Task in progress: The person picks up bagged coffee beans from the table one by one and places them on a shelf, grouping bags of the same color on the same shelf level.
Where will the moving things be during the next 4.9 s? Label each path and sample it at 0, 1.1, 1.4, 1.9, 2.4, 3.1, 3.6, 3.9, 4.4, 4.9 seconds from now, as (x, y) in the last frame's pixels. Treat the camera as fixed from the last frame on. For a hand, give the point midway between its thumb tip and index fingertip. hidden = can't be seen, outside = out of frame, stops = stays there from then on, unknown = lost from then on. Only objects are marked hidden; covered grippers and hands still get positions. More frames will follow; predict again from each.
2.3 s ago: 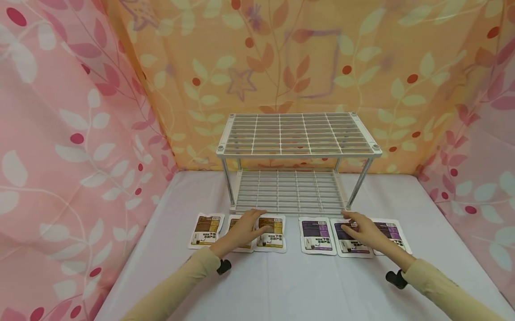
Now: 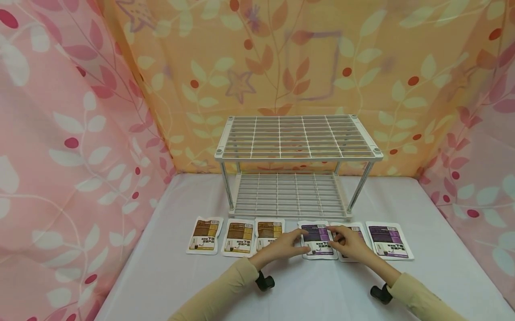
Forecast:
purple and white coffee bag: (317, 240) (314, 232) (312, 228) (307, 219) (303, 215) (298, 209) (295, 202) (293, 196) (287, 183) (282, 174)
left hand: (309, 243) (303, 237) (301, 236) (296, 233) (291, 230) (286, 223) (281, 215) (279, 211) (271, 200) (267, 192)
right hand: (328, 238) (322, 238) (320, 234) (317, 228) (314, 225) (309, 221) (305, 216) (304, 211) (298, 201) (293, 193)

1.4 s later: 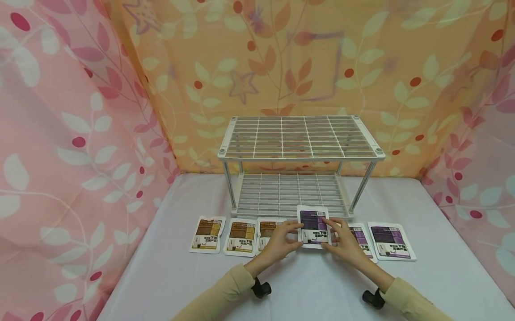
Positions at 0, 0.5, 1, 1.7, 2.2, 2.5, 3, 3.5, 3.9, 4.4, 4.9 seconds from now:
purple and white coffee bag: (314, 227) (309, 219) (305, 215) (300, 208) (297, 201) (295, 196) (290, 183) (284, 174) (279, 166) (271, 159) (264, 154)
left hand: (302, 236) (298, 232) (293, 229) (288, 222) (283, 214) (281, 210) (274, 199) (269, 191) (264, 185) (255, 176) (246, 169)
right hand: (322, 234) (319, 227) (316, 225) (311, 220) (307, 215) (305, 211) (300, 200) (295, 193) (289, 186) (281, 176) (273, 169)

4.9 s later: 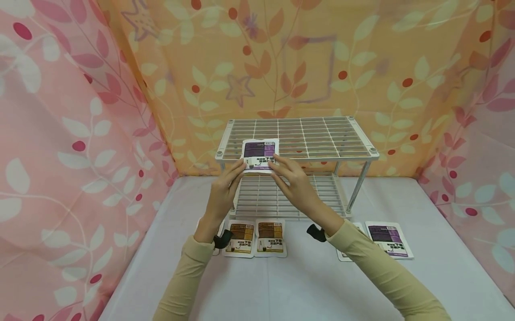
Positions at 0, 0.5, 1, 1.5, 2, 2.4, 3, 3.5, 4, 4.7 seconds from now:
purple and white coffee bag: (260, 155) (254, 154) (249, 150) (245, 149) stops
left hand: (243, 170) (236, 169) (230, 166) (226, 161) (224, 159) (224, 159) (225, 159) (229, 162) (239, 170) (253, 183)
right hand: (269, 169) (264, 166) (258, 162) (253, 159) (250, 158) (250, 156) (251, 156) (258, 159) (270, 166) (285, 173)

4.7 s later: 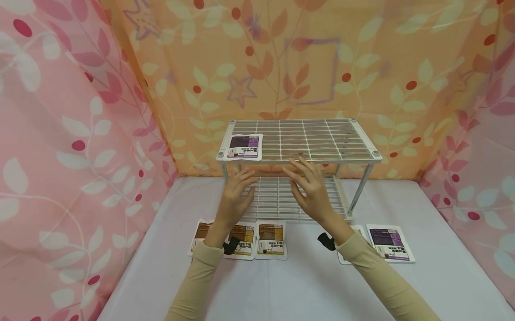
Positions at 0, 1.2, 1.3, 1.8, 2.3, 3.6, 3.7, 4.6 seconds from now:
left hand: (254, 185) (285, 209) (287, 210) (297, 218) (306, 223) (330, 239) (332, 241) (340, 245)
right hand: (287, 175) (314, 194) (315, 196) (324, 204) (334, 213) (355, 229) (356, 230) (355, 237)

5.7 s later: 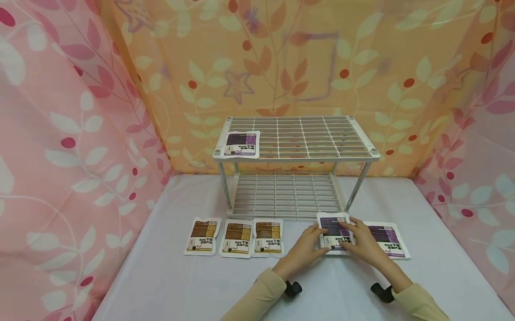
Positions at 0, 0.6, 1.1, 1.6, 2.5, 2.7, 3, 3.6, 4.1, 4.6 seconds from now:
purple and white coffee bag: (336, 234) (325, 224) (317, 220) (311, 215) (304, 195) (304, 191) (303, 185) (302, 165) (301, 154) (298, 148)
left hand: (328, 241) (317, 236) (309, 232) (301, 228) (292, 215) (291, 212) (289, 206) (289, 185) (290, 171) (289, 162)
right hand: (341, 234) (331, 228) (324, 227) (316, 225) (309, 213) (308, 211) (307, 204) (307, 186) (307, 171) (305, 162)

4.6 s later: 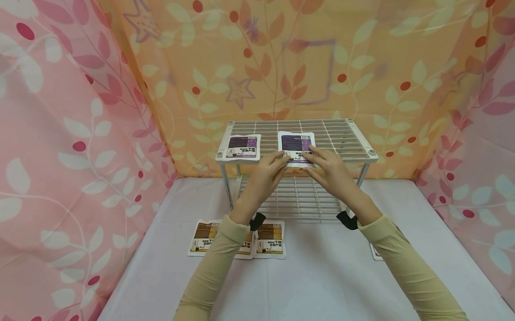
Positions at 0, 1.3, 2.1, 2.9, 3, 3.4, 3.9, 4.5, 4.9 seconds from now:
left hand: (288, 163) (286, 157) (285, 158) (297, 162) (299, 165) (309, 178) (319, 196) (329, 208) (335, 214)

